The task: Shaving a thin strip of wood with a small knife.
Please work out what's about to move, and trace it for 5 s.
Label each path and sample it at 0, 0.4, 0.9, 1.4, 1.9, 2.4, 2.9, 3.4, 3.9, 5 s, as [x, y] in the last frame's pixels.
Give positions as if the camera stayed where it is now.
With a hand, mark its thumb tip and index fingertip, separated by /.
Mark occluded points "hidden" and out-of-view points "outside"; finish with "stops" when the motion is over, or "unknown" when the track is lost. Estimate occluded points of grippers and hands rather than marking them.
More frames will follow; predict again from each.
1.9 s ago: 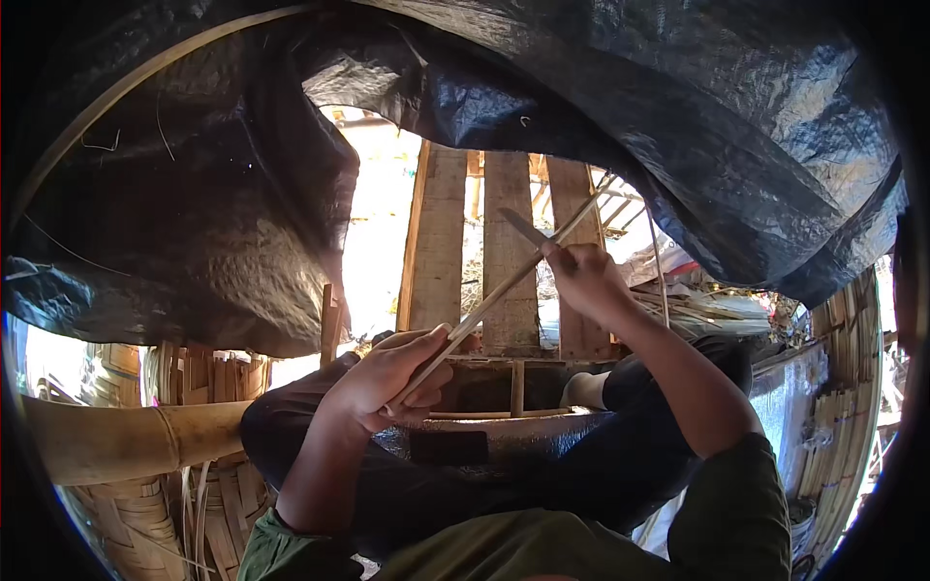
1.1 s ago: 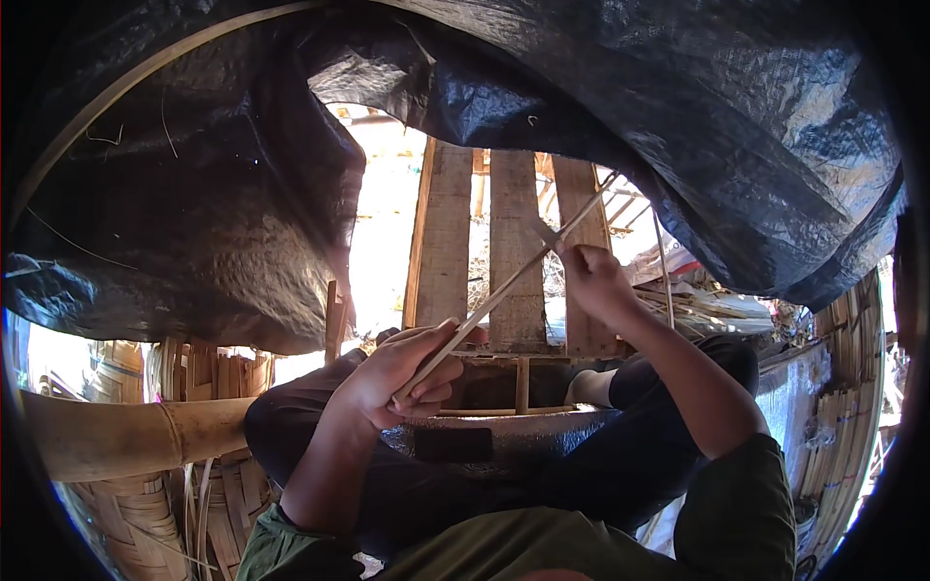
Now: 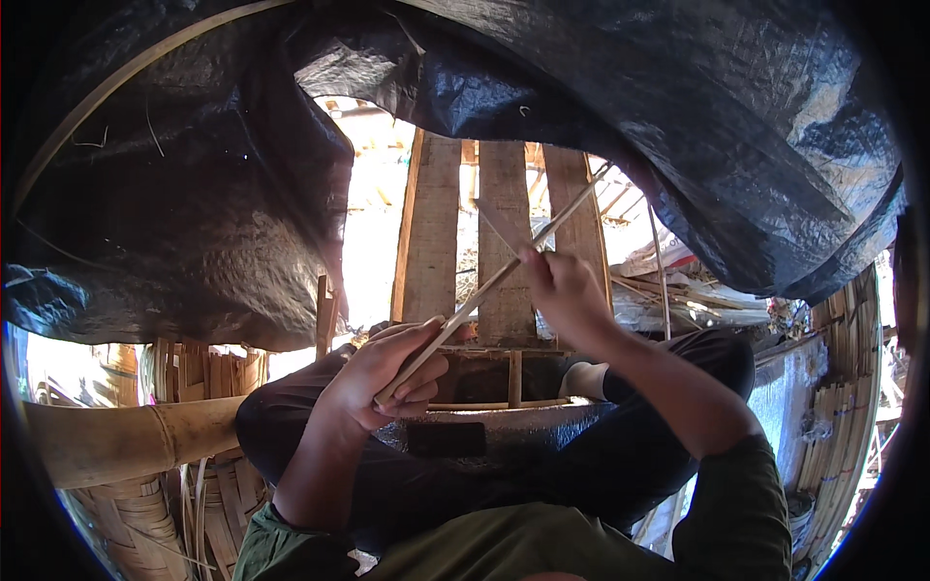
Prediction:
thin bamboo strip: [494, 282] [492, 285] [496, 289] [498, 287] [502, 287] [500, 294] [502, 295] stops
small knife with pink handle: [525, 251] [533, 251] [530, 261] [533, 251] [530, 258] [524, 272] [558, 235] [545, 243] [537, 256] [544, 250]
left hand: [428, 317]/[469, 334] [429, 322]/[470, 339] [433, 318]/[474, 338] [434, 323]/[477, 342] [436, 326]/[479, 345] [438, 330]/[480, 348] [440, 334]/[480, 354] [437, 335]/[479, 354] [441, 338]/[480, 357] [446, 334]/[475, 361]
right hand: [522, 250]/[536, 291] [533, 249]/[545, 285] [532, 258]/[548, 283] [539, 253]/[552, 281] [536, 258]/[549, 295] [532, 271]/[534, 296] [561, 239]/[569, 267] [546, 244]/[562, 279] [539, 253]/[555, 291] [544, 252]/[566, 298]

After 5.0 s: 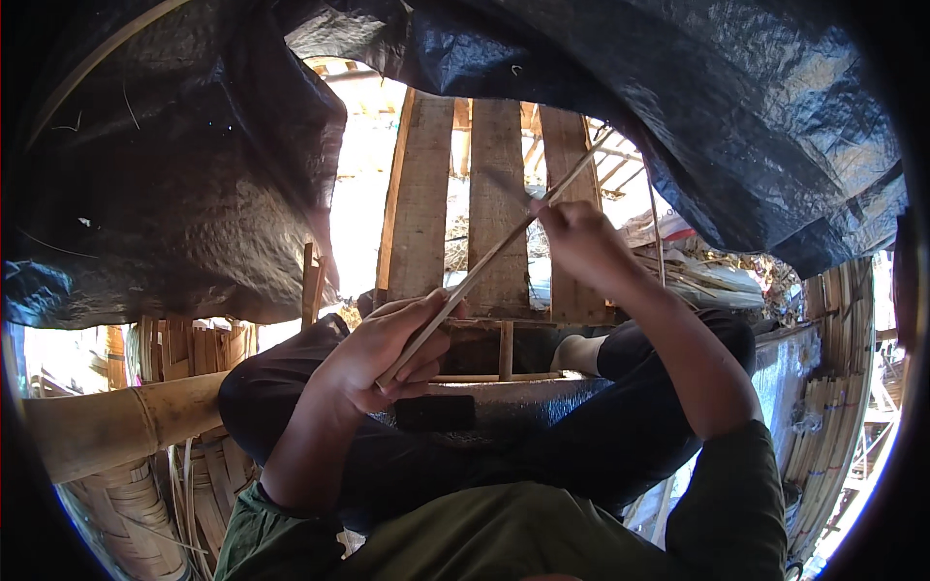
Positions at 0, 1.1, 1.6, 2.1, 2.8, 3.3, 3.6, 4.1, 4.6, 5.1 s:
small knife with pink handle: [533, 206] [544, 204] [531, 199] [526, 190] [533, 201] [535, 200] [535, 200] [518, 227] [512, 229] [507, 237]
left hand: [431, 290]/[462, 318] [438, 296]/[473, 318] [417, 299]/[439, 337] [412, 292]/[439, 330] [421, 289]/[448, 323] [421, 292]/[447, 329] [423, 289]/[447, 324] [425, 293]/[449, 328] stops
right hand: [533, 208]/[557, 256] [546, 204]/[558, 238] [513, 208]/[531, 236] [516, 197]/[529, 227] [543, 201]/[553, 237] [534, 203]/[544, 246] [536, 203]/[543, 248] [525, 215]/[534, 258] [515, 228]/[535, 275] [509, 238]/[524, 279]

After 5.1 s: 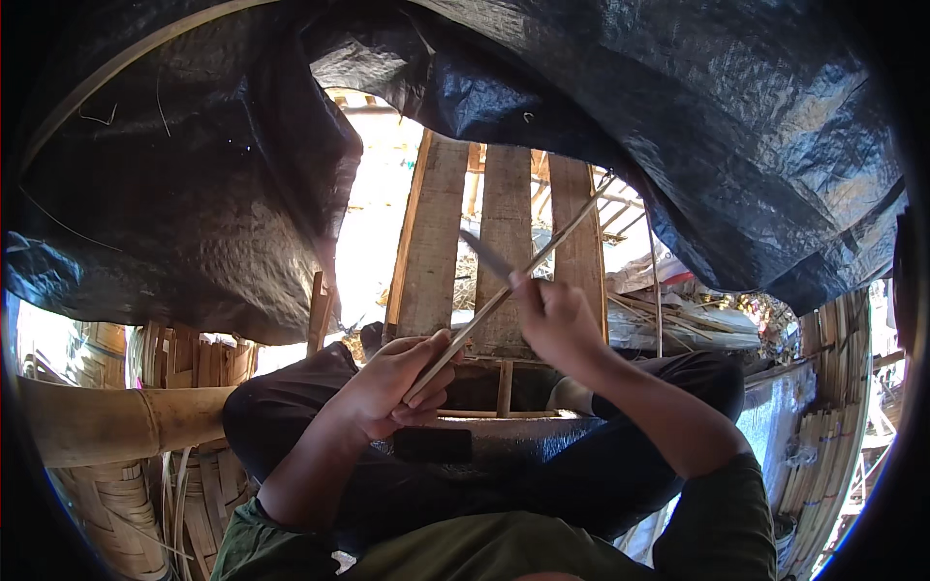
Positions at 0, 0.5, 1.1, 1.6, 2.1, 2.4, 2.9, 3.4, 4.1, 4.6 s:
small knife with pink handle: [513, 277] [520, 265] [502, 287] [523, 270] [511, 277] [518, 273] [526, 265] [535, 253] [546, 258] [528, 266]
right hand: [515, 278]/[527, 317] [524, 265]/[536, 308] [515, 276]/[523, 315] [523, 265]/[541, 307] [513, 274]/[535, 320] [522, 267]/[539, 318] [527, 266]/[551, 316] [532, 257]/[554, 298] [547, 257]/[564, 302] [538, 262]/[551, 306]

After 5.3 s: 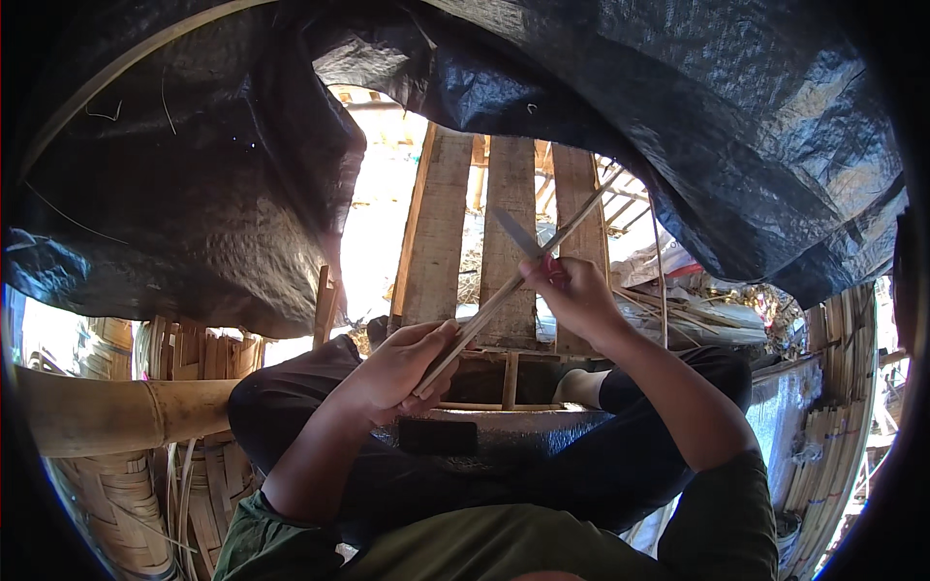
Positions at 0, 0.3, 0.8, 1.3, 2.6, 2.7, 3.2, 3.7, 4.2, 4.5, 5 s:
small knife with pink handle: [543, 261] [535, 251] [536, 244] [534, 241] [536, 241] [536, 238] [532, 241] [566, 229] [564, 237] [562, 240] [548, 243]
left hand: [448, 320]/[470, 349] [441, 311]/[458, 343] [357, 322]/[375, 338] outside [382, 288]/[406, 320] [389, 291]/[402, 317] [444, 334]/[447, 311] [455, 348]/[458, 308] [463, 357]/[467, 312] [462, 359]/[473, 310] [458, 312]/[469, 338]
right hand: [539, 255]/[556, 296] [522, 265]/[535, 293] [524, 261]/[536, 286] [526, 253]/[537, 276] [524, 255]/[534, 275] [524, 253]/[535, 277] [521, 250]/[530, 277] [568, 225]/[576, 255] [566, 232]/[574, 277] [551, 244]/[563, 274] [531, 252]/[545, 274]

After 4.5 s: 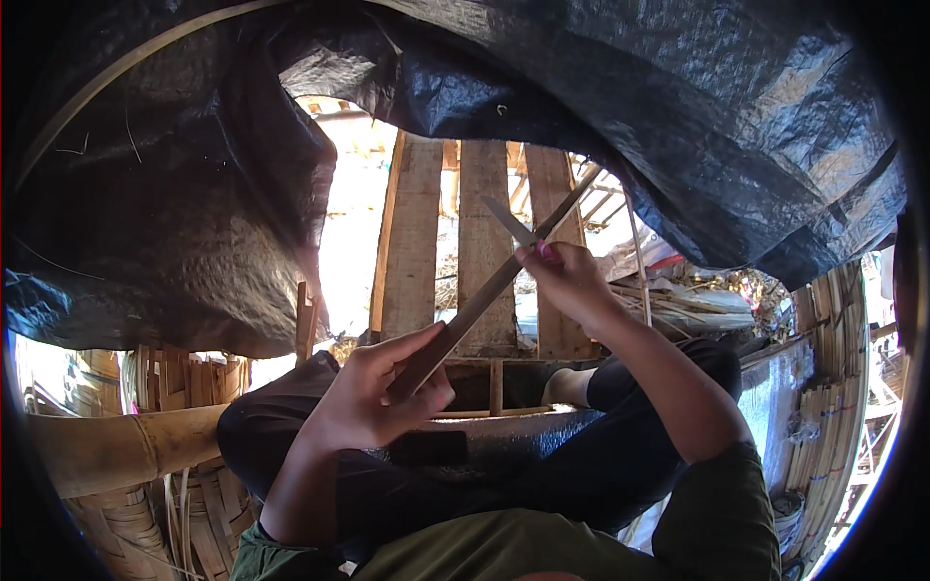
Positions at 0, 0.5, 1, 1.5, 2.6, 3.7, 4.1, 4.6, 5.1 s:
thin bamboo strip: [497, 285] [498, 286] [495, 300] [493, 293] [491, 306] [496, 306] [490, 300] stops
small knife with pink handle: [536, 245] [522, 250] [533, 247] [509, 270] [503, 277] [508, 283] [515, 268] [511, 269] [492, 300]
left hand: [440, 378]/[447, 326] [433, 328]/[447, 353] [436, 337]/[461, 367] stops
right hand: [525, 250]/[540, 280] [506, 260]/[522, 281] [539, 245]/[546, 266] [513, 261]/[542, 303] [506, 270]/[533, 310] [512, 272]/[533, 313] [519, 262]/[537, 301] [518, 261]/[534, 302] [503, 287]/[516, 318]

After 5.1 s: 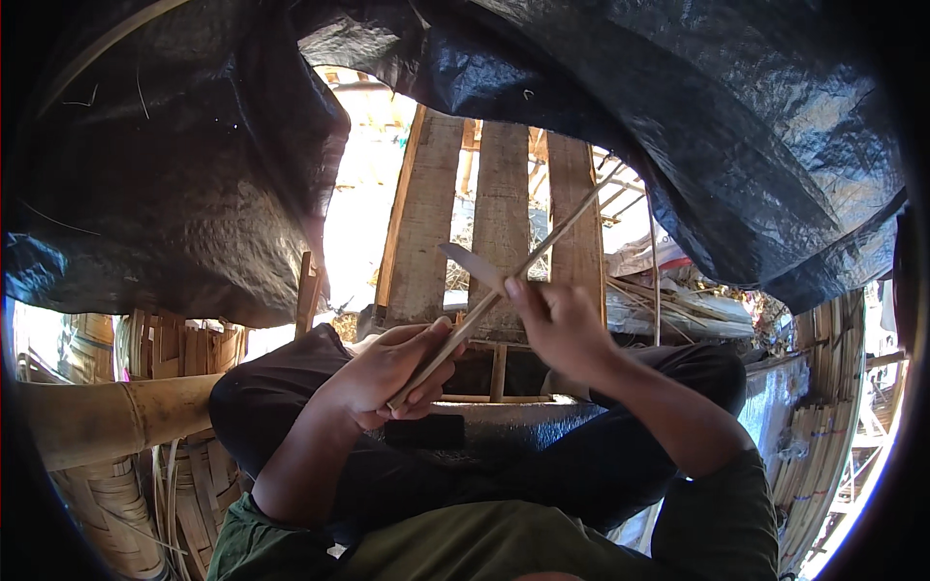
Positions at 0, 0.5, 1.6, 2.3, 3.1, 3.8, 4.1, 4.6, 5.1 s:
small knife with pink handle: [506, 285] [525, 266] [523, 265] [522, 266] [508, 282] [534, 259] [521, 266] stops
right hand: [520, 272]/[528, 305] [528, 253]/[548, 296] [525, 251]/[539, 297] [538, 251]/[547, 295] [524, 266]/[540, 312] [538, 259]/[550, 294] [533, 263]/[538, 291] [528, 261]/[529, 300] [530, 253]/[535, 292]

